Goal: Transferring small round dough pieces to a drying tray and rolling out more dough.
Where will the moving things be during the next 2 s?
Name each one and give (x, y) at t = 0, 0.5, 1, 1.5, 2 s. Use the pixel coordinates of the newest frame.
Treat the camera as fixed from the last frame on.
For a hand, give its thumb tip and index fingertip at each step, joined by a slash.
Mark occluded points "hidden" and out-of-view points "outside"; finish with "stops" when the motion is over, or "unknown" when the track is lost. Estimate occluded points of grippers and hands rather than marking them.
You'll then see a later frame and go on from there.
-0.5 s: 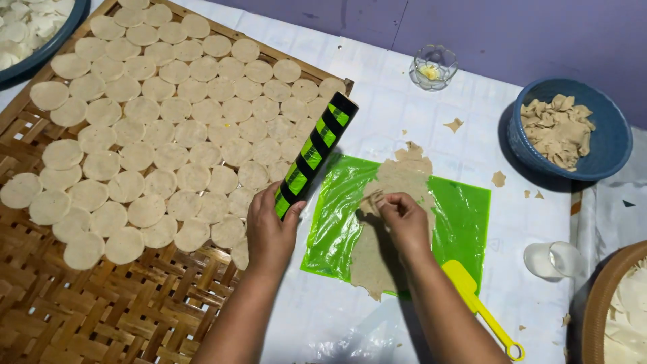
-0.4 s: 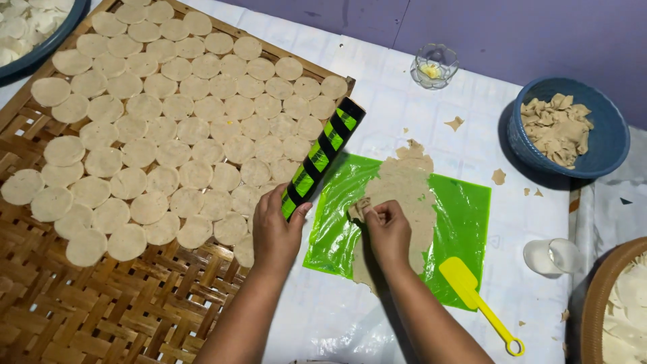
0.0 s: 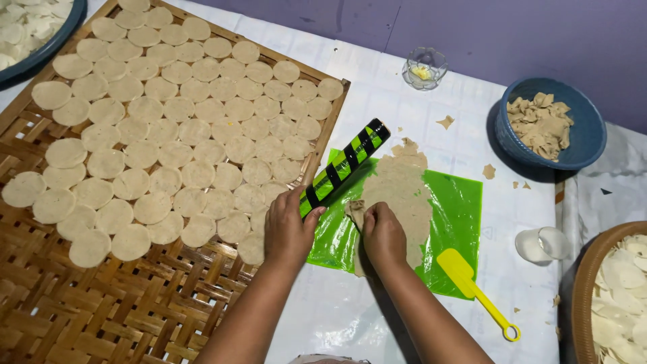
green and black striped rolling pin: (339, 170) (365, 185) (385, 221) (380, 225) (376, 223)
left hand: (324, 211)/(302, 189) (336, 219)/(324, 190) (357, 204)/(352, 186) (350, 207)/(345, 182) (350, 199)/(344, 178)
right hand: (369, 217)/(369, 217) (410, 197)/(418, 192) (380, 226)/(391, 198) (381, 221)/(402, 196) (378, 209)/(402, 188)

